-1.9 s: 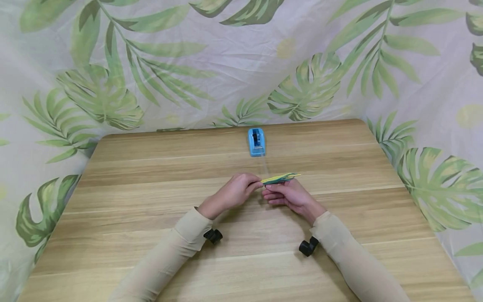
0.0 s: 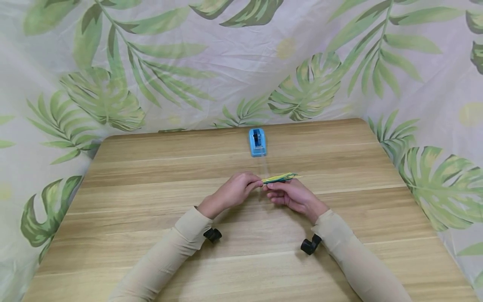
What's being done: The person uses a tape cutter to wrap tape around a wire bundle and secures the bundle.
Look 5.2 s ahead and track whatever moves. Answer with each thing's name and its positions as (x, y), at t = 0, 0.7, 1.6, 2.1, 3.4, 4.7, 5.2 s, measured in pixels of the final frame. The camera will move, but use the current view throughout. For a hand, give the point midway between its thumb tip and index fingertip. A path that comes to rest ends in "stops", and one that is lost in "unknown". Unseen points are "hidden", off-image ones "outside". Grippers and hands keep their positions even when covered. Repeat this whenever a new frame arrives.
left hand: (255, 184) (254, 183) (253, 183) (251, 183) (248, 179) (244, 176) (243, 176)
right hand: (258, 185) (257, 180) (262, 174) (263, 174) (263, 176) (262, 175) (263, 169)

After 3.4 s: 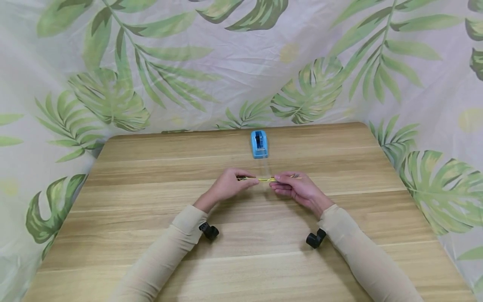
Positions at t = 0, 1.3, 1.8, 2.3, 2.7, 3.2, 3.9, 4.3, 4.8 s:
left hand: (249, 180) (246, 177) (245, 177) (244, 176) (245, 176) (241, 167) (238, 164) (243, 171) (244, 171)
right hand: (265, 178) (263, 176) (265, 170) (263, 169) (262, 173) (261, 174) (262, 173) (263, 173) (263, 167)

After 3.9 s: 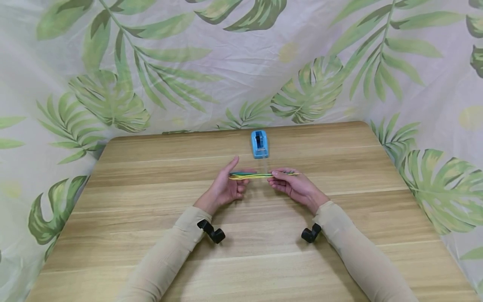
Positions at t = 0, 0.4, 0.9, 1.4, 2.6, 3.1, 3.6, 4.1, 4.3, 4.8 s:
right hand: (262, 173) (264, 173) (263, 167) (265, 165) (264, 170) (263, 169) (264, 169) (264, 163) (264, 162) (263, 166)

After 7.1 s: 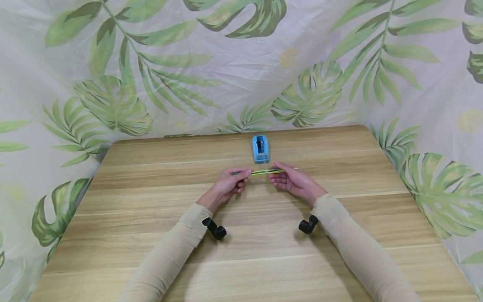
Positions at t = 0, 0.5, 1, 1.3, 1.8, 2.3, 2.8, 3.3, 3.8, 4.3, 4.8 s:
left hand: (244, 171) (244, 172) (243, 172) (242, 167) (242, 166) (242, 166) (242, 167) (242, 167) (241, 167) (240, 162) (241, 161)

